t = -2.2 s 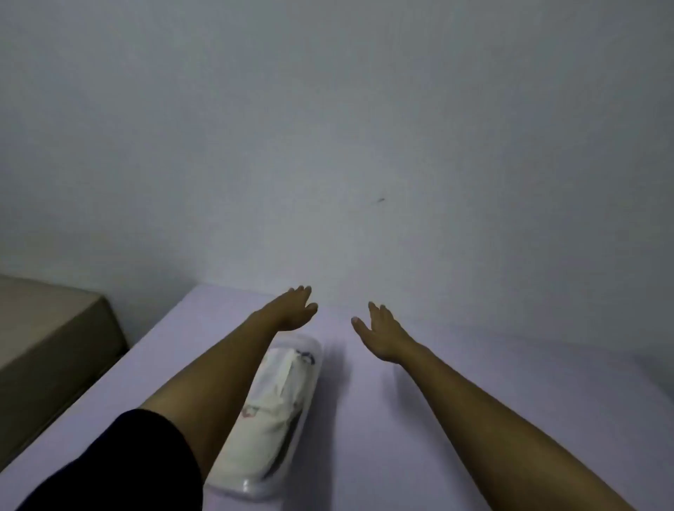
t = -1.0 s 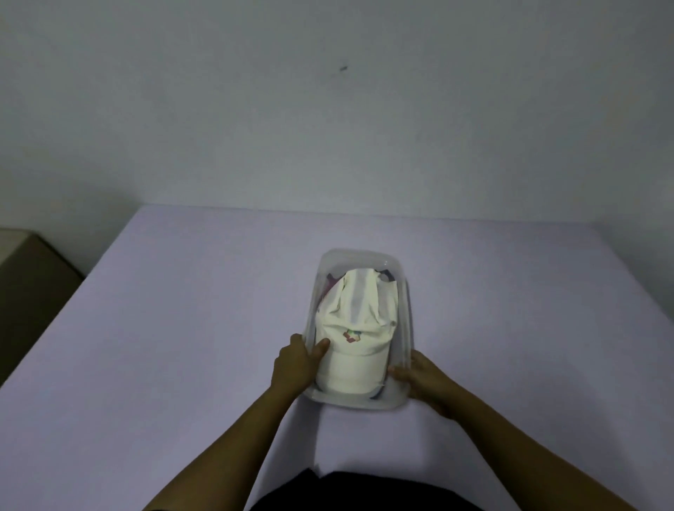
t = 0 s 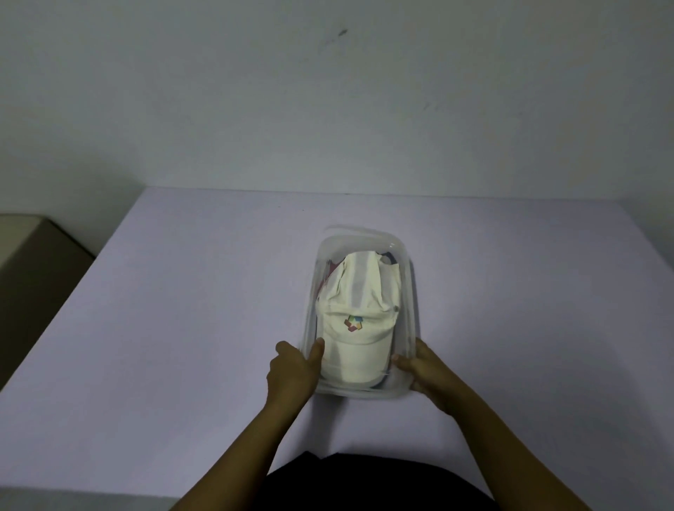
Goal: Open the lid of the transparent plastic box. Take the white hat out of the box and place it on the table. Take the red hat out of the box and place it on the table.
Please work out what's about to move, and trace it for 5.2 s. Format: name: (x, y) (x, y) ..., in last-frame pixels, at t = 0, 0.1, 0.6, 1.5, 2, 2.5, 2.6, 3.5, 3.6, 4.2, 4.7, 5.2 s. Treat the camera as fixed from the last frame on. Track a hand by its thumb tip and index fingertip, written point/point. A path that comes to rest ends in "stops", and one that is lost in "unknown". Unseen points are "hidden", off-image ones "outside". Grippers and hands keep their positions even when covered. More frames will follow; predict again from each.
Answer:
transparent plastic lid: (359, 311) (359, 311) (286, 274) (267, 317) stops
white cap with colorful logo: (358, 317) (358, 317) (358, 317) (358, 317) (354, 316) (436, 242) (455, 252) stops
red cap with black patch: hidden hidden hidden (324, 274) (324, 274) (324, 274) (324, 274) (357, 317) (358, 307) (511, 304) (542, 362) (567, 353)
left hand: (319, 338)/(293, 354) (321, 343)/(296, 356) (232, 317)/(226, 299) (224, 345)/(210, 335) (312, 322)/(300, 309) (308, 323)/(302, 312) (308, 324)/(302, 313) (310, 322)/(305, 315) (311, 318)/(299, 309) (517, 332)/(492, 296) (561, 353)/(529, 341) (573, 364)/(550, 346)
right hand: (383, 351)/(392, 333) (385, 356)/(392, 337) (407, 343)/(420, 326) (389, 379)/(410, 333) (376, 313)/(386, 300) (486, 240)/(487, 237) (499, 248)/(500, 245) (372, 272)/(377, 280) (374, 261)/(373, 272) (571, 260)/(569, 265) (603, 317)/(582, 309) (597, 377)/(606, 365)

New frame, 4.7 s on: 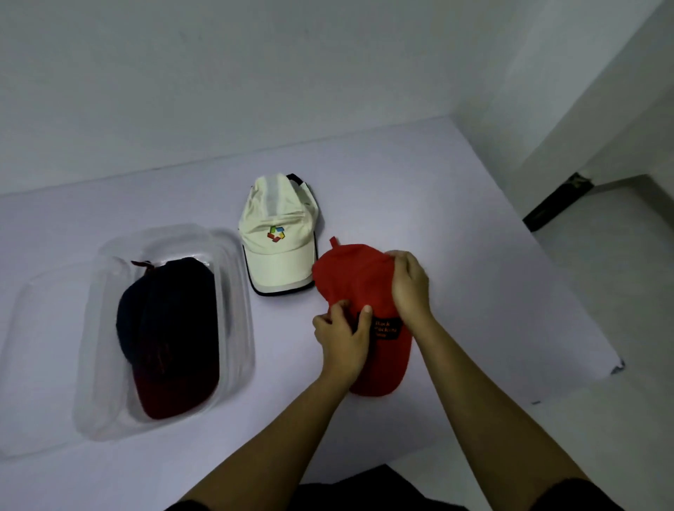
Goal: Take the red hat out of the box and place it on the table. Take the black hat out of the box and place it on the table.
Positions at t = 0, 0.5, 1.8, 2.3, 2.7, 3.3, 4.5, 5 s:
red cap with black patch: (365, 314) (396, 293) (407, 276) stops
black cap with maroon brim: (171, 335) (171, 335) (136, 319) (186, 305) (216, 304) (260, 288) (271, 332) (311, 308)
left hand: (368, 307)/(349, 298) (388, 310)/(375, 294) (86, 343)/(95, 349) (97, 357)/(105, 304) (165, 374)/(123, 318) (230, 359)/(229, 296) (251, 391)/(230, 326) (265, 410)/(268, 345)
right hand: (406, 256)/(391, 250) (411, 315)/(427, 295) (120, 323)/(152, 285) (197, 320)/(220, 298) (268, 333)/(265, 310) (307, 338)/(304, 297) (319, 387)/(321, 316) (350, 353)/(356, 279)

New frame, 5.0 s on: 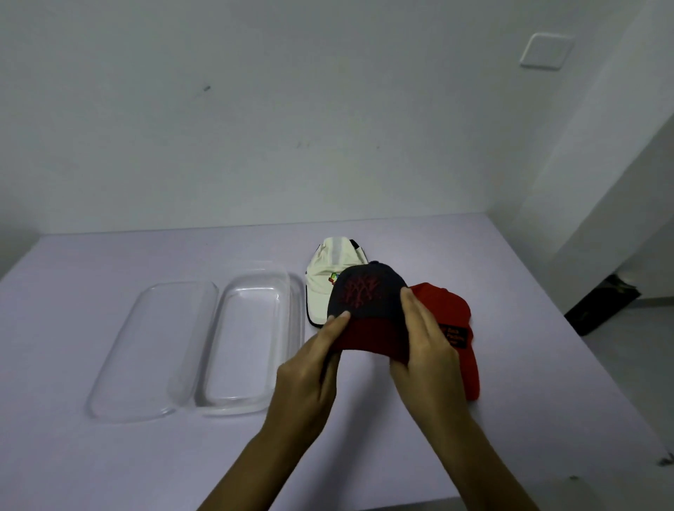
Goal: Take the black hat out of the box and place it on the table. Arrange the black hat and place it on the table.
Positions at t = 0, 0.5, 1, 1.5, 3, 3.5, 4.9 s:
red cap with black patch: (451, 330) (451, 330) (451, 330) (451, 330) (451, 330) (451, 330) (436, 330)
black cap with maroon brim: (369, 310) (360, 312) (331, 356) (429, 363) (354, 328) (353, 343) (444, 349)
left hand: (341, 347)/(347, 309) (290, 340)/(292, 277) (314, 283)/(333, 287) (360, 312)/(361, 328) (321, 325)/(313, 345) (305, 349)/(311, 346) (407, 318)/(426, 324)
right hand: (392, 353)/(403, 293) (385, 355)/(392, 300) (401, 390)/(372, 335) (391, 339)/(379, 330) (375, 333)/(377, 342) (388, 346)/(385, 354) (489, 349)/(481, 336)

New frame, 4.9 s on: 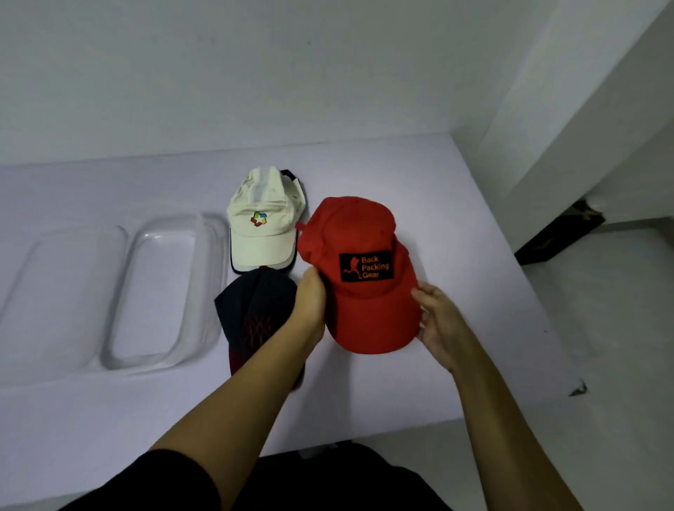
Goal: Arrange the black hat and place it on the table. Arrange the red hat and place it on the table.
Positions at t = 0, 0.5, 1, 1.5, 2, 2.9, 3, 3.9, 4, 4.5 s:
red cap with black patch: (361, 274) (355, 278) (373, 252) (344, 272) (358, 295) (348, 328) (344, 321) (370, 337) (370, 334) (373, 321)
left hand: (321, 264)/(340, 270) (326, 263)/(348, 269) (306, 267)/(330, 276) (324, 275)/(343, 285) (272, 230)/(294, 229) (321, 228)/(333, 245) (313, 223)/(327, 241) (358, 277)/(363, 282) (361, 273)/(366, 275) (353, 260)/(347, 276)
right hand: (408, 295)/(402, 281) (364, 277)/(349, 295) (419, 262)/(404, 255) (371, 255)/(341, 269) (409, 266)/(380, 269) (403, 248)/(380, 270) (413, 243)/(392, 271) (393, 279)/(386, 288) (383, 277)/(381, 286) (379, 260)/(378, 274)

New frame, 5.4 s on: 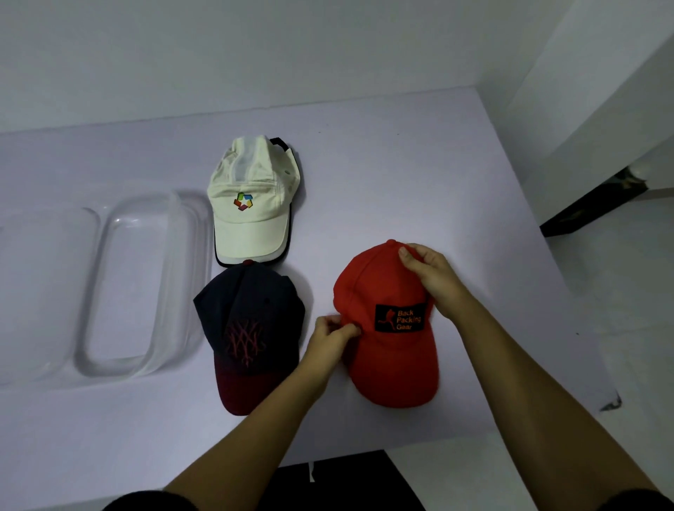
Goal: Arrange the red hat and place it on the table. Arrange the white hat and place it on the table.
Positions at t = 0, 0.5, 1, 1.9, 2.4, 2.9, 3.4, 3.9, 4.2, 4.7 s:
white cap with colorful logo: (252, 200) (252, 200) (252, 200) (252, 200) (252, 200) (252, 200) (236, 175) (210, 153) (195, 139) (188, 154)
red cap with black patch: (389, 322) (377, 324) (381, 334) (369, 333) (361, 331) stops
left hand: (360, 329)/(351, 323) (334, 282)/(320, 265) (333, 279)/(324, 293) (330, 264)/(335, 274) (318, 232)/(324, 234) (202, 218)/(215, 215) (233, 237)/(218, 190) (203, 201)/(154, 150) (196, 198)/(172, 140) (190, 238)/(121, 161)
right hand: (397, 249)/(388, 249) (389, 257)/(387, 262) (373, 260)/(381, 273) (410, 276)/(412, 298) (412, 244)/(409, 239) (281, 231)/(277, 207) (267, 223)/(267, 186) (240, 199)/(253, 133) (197, 198)/(218, 130) (211, 238)/(228, 143)

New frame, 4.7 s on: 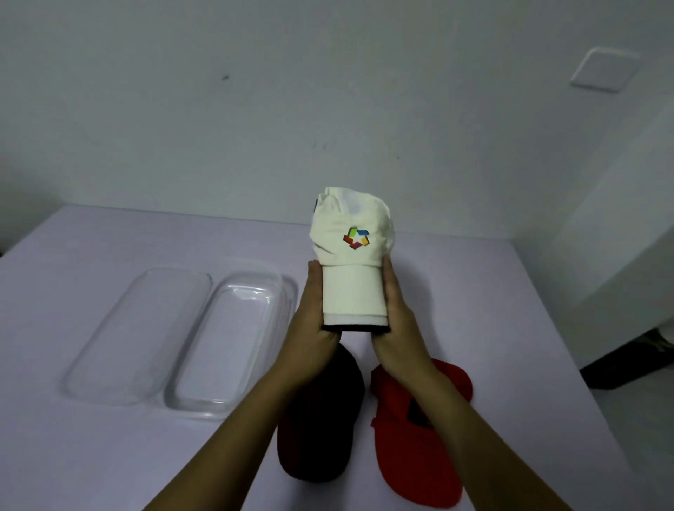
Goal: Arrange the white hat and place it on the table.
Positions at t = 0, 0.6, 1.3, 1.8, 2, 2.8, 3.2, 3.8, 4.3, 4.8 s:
white cap with colorful logo: (353, 257) (347, 298) (355, 318) (344, 298) (349, 297) (358, 272) (360, 286) (346, 311) (344, 310) (336, 313)
left hand: (341, 306)/(323, 255) (335, 257)/(342, 251) (350, 254)/(343, 267) (332, 229)/(344, 246) (330, 231)/(338, 247) (342, 282)/(348, 268) (340, 301)/(351, 292) (314, 264)/(312, 246) (342, 254)/(340, 252) (367, 259)/(342, 265)
right hand: (360, 308)/(380, 256) (364, 336)/(373, 280) (378, 261)/(369, 272) (396, 307)/(348, 300) (391, 299)/(356, 293) (394, 284)/(373, 272) (387, 298)/(364, 288) (367, 329)/(348, 320) (369, 326)/(348, 315) (363, 336)/(337, 318)

